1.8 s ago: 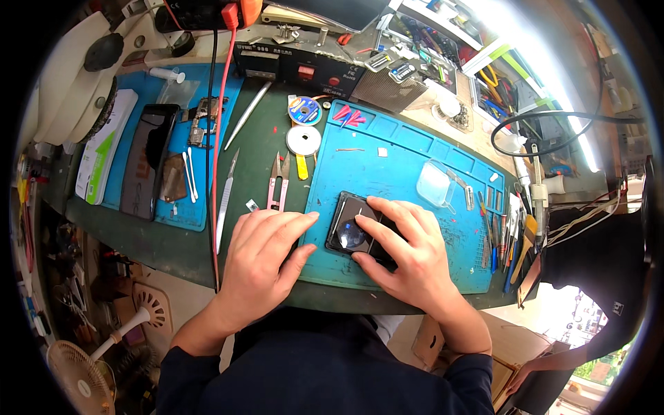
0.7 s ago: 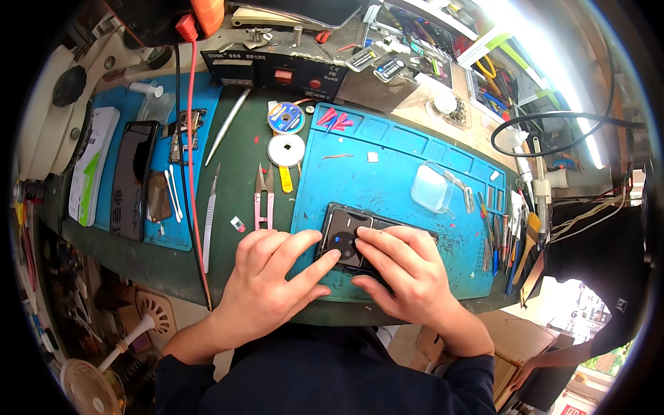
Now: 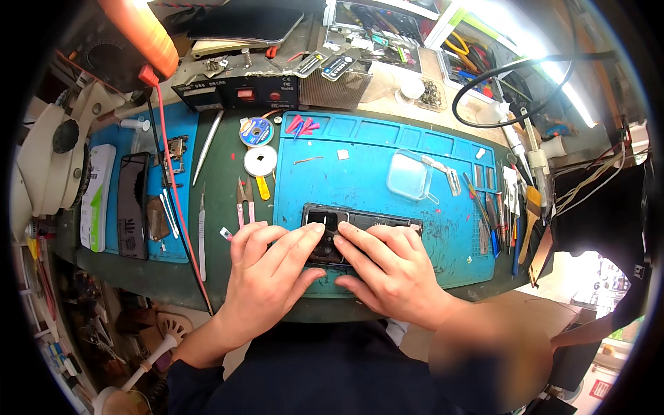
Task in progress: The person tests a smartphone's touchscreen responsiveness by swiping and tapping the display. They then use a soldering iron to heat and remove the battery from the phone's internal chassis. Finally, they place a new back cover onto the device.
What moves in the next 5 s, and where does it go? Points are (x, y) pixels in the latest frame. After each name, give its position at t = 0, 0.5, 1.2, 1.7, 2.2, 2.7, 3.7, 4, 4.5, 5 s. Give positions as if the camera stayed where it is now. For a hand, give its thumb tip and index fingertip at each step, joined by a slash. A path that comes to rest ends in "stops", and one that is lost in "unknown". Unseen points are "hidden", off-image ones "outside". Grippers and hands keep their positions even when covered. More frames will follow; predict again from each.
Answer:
left hand: (315, 275)/(318, 227) (329, 282)/(326, 235) (340, 280)/(341, 233) (340, 280)/(342, 232) (336, 281)/(342, 232) (348, 282)/(354, 235) (221, 235)/(235, 208) (226, 251)/(224, 230) (276, 241)/(270, 205) (328, 253)/(354, 202)
right hand: (346, 282)/(344, 240) (355, 286)/(355, 250) (415, 217)/(414, 189) (410, 211)/(404, 195) (484, 186)/(487, 167) (375, 286)/(387, 245) (423, 204)/(418, 187) (427, 209)/(429, 194) (406, 229)/(414, 200) (369, 262)/(380, 213)

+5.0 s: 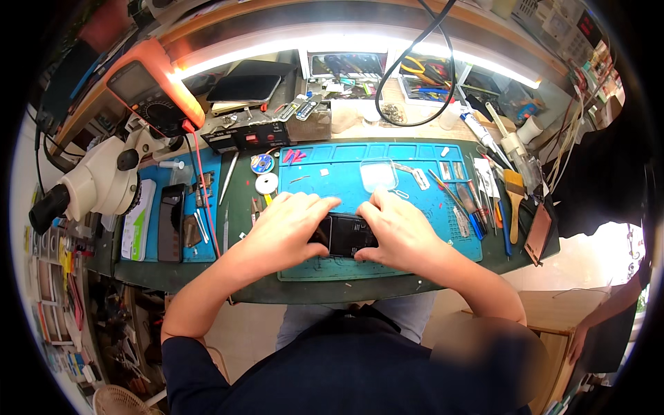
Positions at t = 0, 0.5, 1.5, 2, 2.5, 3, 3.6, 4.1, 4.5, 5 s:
black smartphone: (345, 234) (338, 236) (329, 229) (323, 236) (363, 237) (320, 257) (308, 239) (289, 225) (291, 228) (313, 224)
copper-backed phone screen panel: (539, 231) (539, 231) (539, 231) (539, 231) (539, 231) (539, 231) (533, 228) (490, 214) stops
black phone case: hidden hidden hidden hidden hidden hidden hidden (542, 230) (536, 230) (448, 222)
left hand: (323, 250)/(336, 206) (313, 231)/(326, 233) (303, 199)/(311, 184) (299, 207)/(305, 190) (332, 251)/(326, 237) (310, 256)/(301, 255) (302, 238)/(283, 226) (274, 209)/(264, 204) (274, 215)/(265, 208) (300, 222)/(292, 204)
right hand: (361, 258)/(363, 216) (345, 224)/(334, 209) (329, 208)/(327, 197) (333, 223)/(330, 198) (359, 264)/(353, 261) (337, 272)/(335, 259) (521, 228)/(543, 227) (488, 211)/(490, 209) (543, 243)/(545, 247) (467, 231)/(473, 222)

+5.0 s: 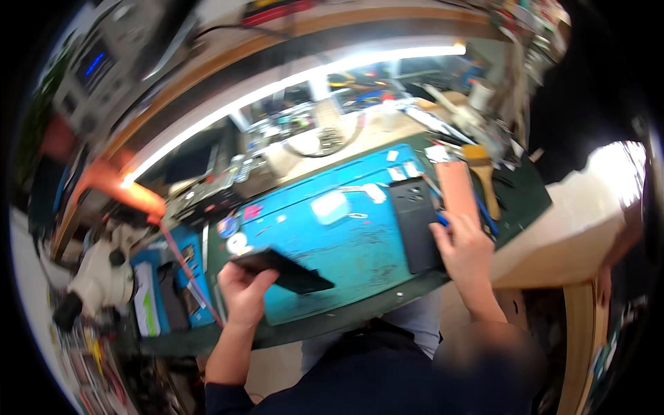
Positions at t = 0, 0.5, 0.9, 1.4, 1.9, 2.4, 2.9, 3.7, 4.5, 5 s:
black smartphone: (283, 271) (297, 267) (294, 269) (293, 269) (305, 288) (304, 288) (305, 285) (295, 267) (300, 295) (300, 290)
left hand: (272, 272)/(261, 258) (284, 254)/(283, 237) (289, 259)/(281, 242) (287, 264)/(279, 243) (301, 283)/(296, 257) (300, 284)/(297, 260) (306, 286)/(298, 256) (293, 265)/(284, 241) (303, 292)/(304, 263) (302, 289)/(305, 257)
right hand: (439, 226)/(443, 215) (320, 271)/(315, 242) (322, 269)/(315, 251) (324, 273)/(316, 255) (305, 268)/(301, 244) (305, 265)/(305, 250) (306, 258)/(309, 247) (311, 287)/(307, 274) (433, 177)/(438, 177) (432, 148)/(442, 150)

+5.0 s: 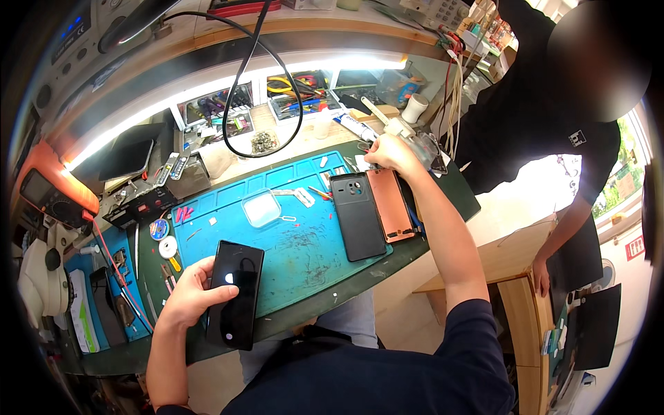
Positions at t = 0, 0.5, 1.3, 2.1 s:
white cleaning cloth: (363, 162) (308, 215) (292, 261) (292, 261)
small red-capped squeeze bottle: (324, 123) (324, 123) (313, 219) (297, 242)
left hand: (237, 292)/(237, 260) (232, 288)/(226, 252) stops
right hand: (364, 158)/(373, 160) (319, 213)/(318, 208) (338, 217)/(314, 200) (323, 238)/(300, 228)

